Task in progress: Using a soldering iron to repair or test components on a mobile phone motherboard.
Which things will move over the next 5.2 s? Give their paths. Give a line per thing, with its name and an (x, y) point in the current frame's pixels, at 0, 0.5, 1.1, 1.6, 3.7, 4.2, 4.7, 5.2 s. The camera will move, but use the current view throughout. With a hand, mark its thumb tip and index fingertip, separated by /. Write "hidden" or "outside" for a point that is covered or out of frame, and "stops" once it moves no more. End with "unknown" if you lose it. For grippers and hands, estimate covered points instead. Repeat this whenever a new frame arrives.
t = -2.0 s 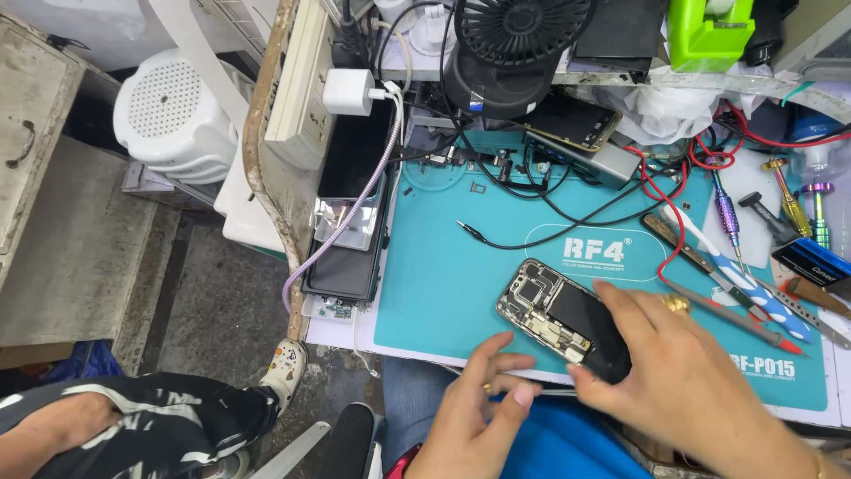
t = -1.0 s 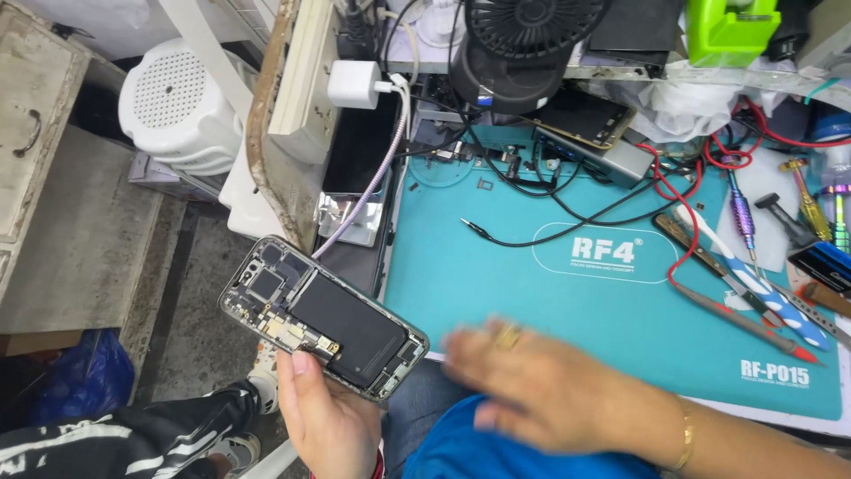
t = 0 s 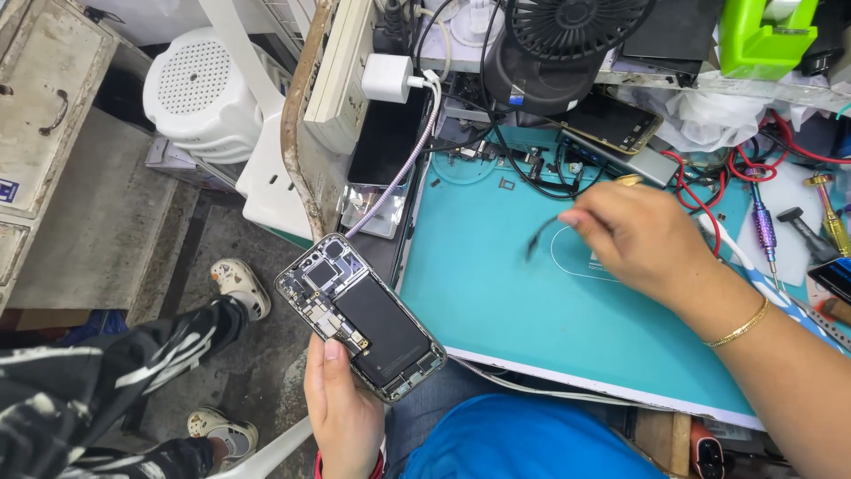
opened smartphone with exposed motherboard: (360, 317) (360, 316) (386, 327) (407, 323) (593, 302) (603, 305) (597, 296) (597, 296)
black test probe with cable: (533, 245) (512, 214) (512, 214) (512, 214) (512, 214) (512, 214) (537, 227) (542, 235)
gray and red test probe with red cable: (768, 328) (768, 328) (768, 328) (768, 328) (768, 328) (768, 328) (810, 308) outside
left hand: (330, 343)/(345, 304) (326, 339)/(339, 296) (344, 334)/(379, 306) (368, 331)/(366, 309) (591, 354)/(593, 263) (588, 341)/(615, 268) (503, 221)/(539, 208) (498, 224)/(521, 228)
right hand: (566, 219)/(583, 225) (544, 312)/(545, 260) (548, 351)/(568, 268) (526, 369)/(554, 283) unknown

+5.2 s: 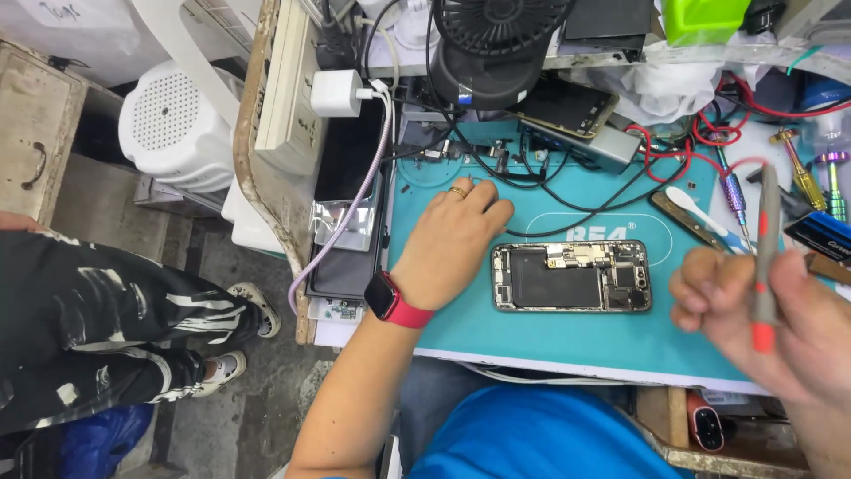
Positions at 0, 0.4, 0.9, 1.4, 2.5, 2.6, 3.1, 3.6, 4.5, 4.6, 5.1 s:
black test probe with cable: (507, 230) (504, 196) (542, 217) (556, 223) (551, 224) (555, 232) (580, 218) (564, 225) (573, 220) stops
gray and red test probe with red cable: (765, 259) (725, 215) (678, 227) (687, 233) (650, 229) (652, 240) (690, 222) (670, 233) (668, 228) (663, 235) (677, 228)
left hand: (469, 222)/(492, 223) (496, 207)/(500, 204) (550, 230)/(564, 223) (555, 240)/(556, 236) (557, 242)/(557, 236) (557, 243)/(556, 239) (567, 240)/(568, 238) (560, 246)/(562, 239) stops
right hand: (784, 261)/(722, 307) (645, 240)/(640, 228) (637, 235)/(653, 236) (612, 232)/(600, 231) (606, 238)/(594, 241) (604, 240)/(595, 251) (606, 244)/(619, 239) (616, 239)/(626, 248) (618, 231)/(591, 240) (609, 243)/(588, 244) (607, 234)/(605, 254)

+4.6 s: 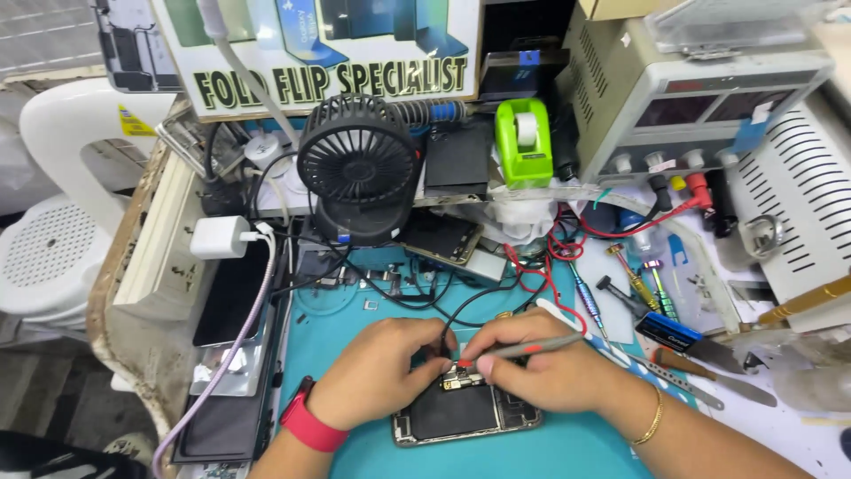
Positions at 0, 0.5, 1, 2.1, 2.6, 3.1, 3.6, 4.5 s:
gray and red test probe with red cable: (521, 350) (531, 343) (540, 347) (548, 342) (546, 341) (523, 365) (522, 365) (535, 356)
right hand: (483, 360)/(465, 362) (478, 352)/(483, 371) (482, 362)/(510, 365) (493, 355)/(495, 375) (492, 362)/(499, 356) (474, 384)/(478, 384) (475, 384)/(478, 384) (491, 358)/(475, 371)

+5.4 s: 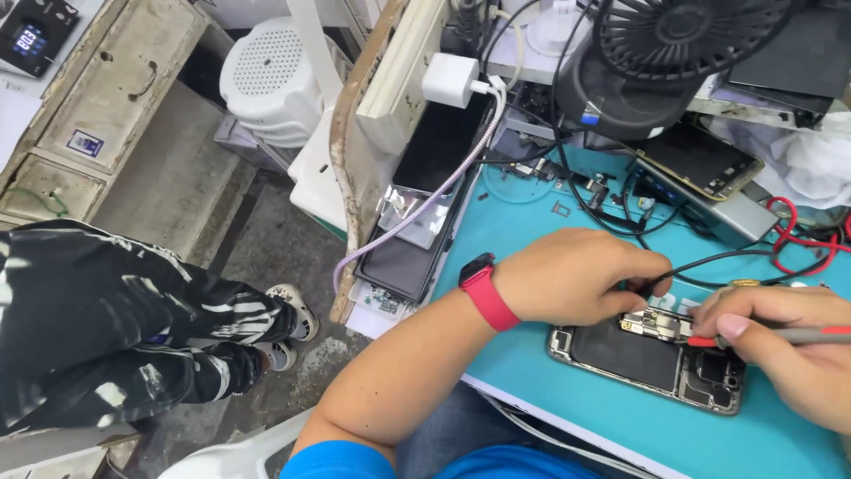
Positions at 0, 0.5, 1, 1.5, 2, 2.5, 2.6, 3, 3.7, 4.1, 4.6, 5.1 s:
gray and red test probe with red cable: (782, 337) (796, 338) (775, 342) (755, 340) (751, 341) (752, 341) (752, 341) (751, 341) (770, 339) (769, 341) (758, 344) (754, 344)
left hand: (640, 304)/(644, 298) (638, 305)/(649, 298) (641, 305)/(644, 300) (637, 303)/(643, 298) (636, 302)/(642, 296) (636, 303)/(640, 296) (638, 304)/(640, 295) (638, 303)/(642, 296) (633, 299)/(643, 293) (629, 298)/(638, 297) (624, 298)/(630, 302) (621, 295)/(630, 302)
right hand: (721, 311)/(704, 339) (719, 316)/(702, 333) (683, 332)/(709, 340) (667, 335)/(687, 338) (664, 334)/(686, 338) (664, 333)/(684, 337) (663, 334)/(683, 338) (664, 334)/(684, 338) (678, 322)/(694, 335) (675, 324)/(685, 333) (670, 329)/(681, 337) (667, 330)/(676, 334)

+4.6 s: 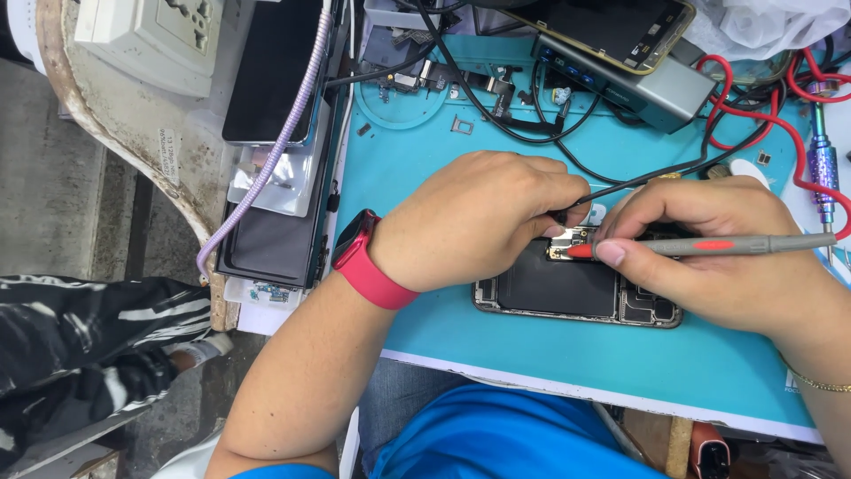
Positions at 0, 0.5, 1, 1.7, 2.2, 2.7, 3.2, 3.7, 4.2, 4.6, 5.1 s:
black test probe with cable: (560, 214) (559, 214) (559, 213) (560, 214) (559, 213) (560, 214) (558, 213) (560, 214) (563, 209) (571, 206) (567, 153)
gray and red test probe with red cable: (701, 246) (697, 247) (694, 247) (694, 248) (694, 248) (693, 248) (695, 247) (691, 251) (786, 208) (836, 192) (765, 206)
left hand: (548, 223)/(554, 228) (544, 220)/(553, 228) (545, 222)/(554, 227) (545, 222)/(555, 227) (544, 224)/(556, 228) (544, 224)/(556, 226) (545, 225)/(557, 228) (549, 222)/(559, 229) (550, 223)/(570, 224) (564, 224)/(592, 202) (571, 173)/(570, 170)
right hand: (604, 248)/(617, 253) (600, 250)/(611, 251) (601, 250)/(608, 252) (600, 251)/(610, 253) (600, 251)/(608, 257) (600, 253)/(610, 256) (598, 257)/(611, 259) (599, 255)/(607, 257) (737, 174)/(657, 187) (678, 205)/(675, 215) (674, 183)/(634, 209)

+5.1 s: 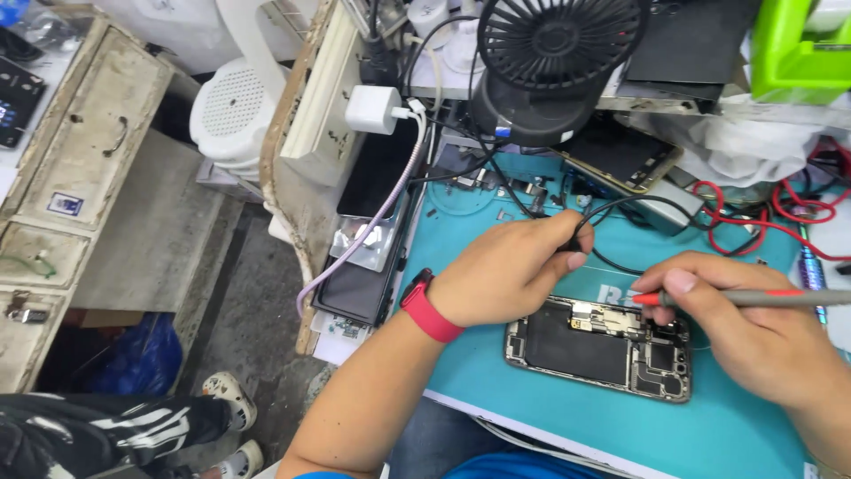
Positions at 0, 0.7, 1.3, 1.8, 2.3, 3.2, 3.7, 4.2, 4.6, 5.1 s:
black test probe with cable: (574, 241) (579, 243) (581, 262) (585, 275) (583, 286) stops
gray and red test probe with red cable: (747, 298) (747, 304) (717, 302) (755, 291) (724, 311) (689, 328) stops
left hand: (577, 256)/(577, 253) (578, 256)/(576, 264) (577, 274)/(577, 266) (583, 291)/(579, 277) (574, 297)/(575, 284) (570, 296)/(566, 286) stops
right hand: (669, 272)/(640, 291) (685, 284)/(654, 302) (671, 287)/(654, 294) (654, 296)/(675, 314) (634, 305)/(647, 320) (610, 326)/(616, 328) stops

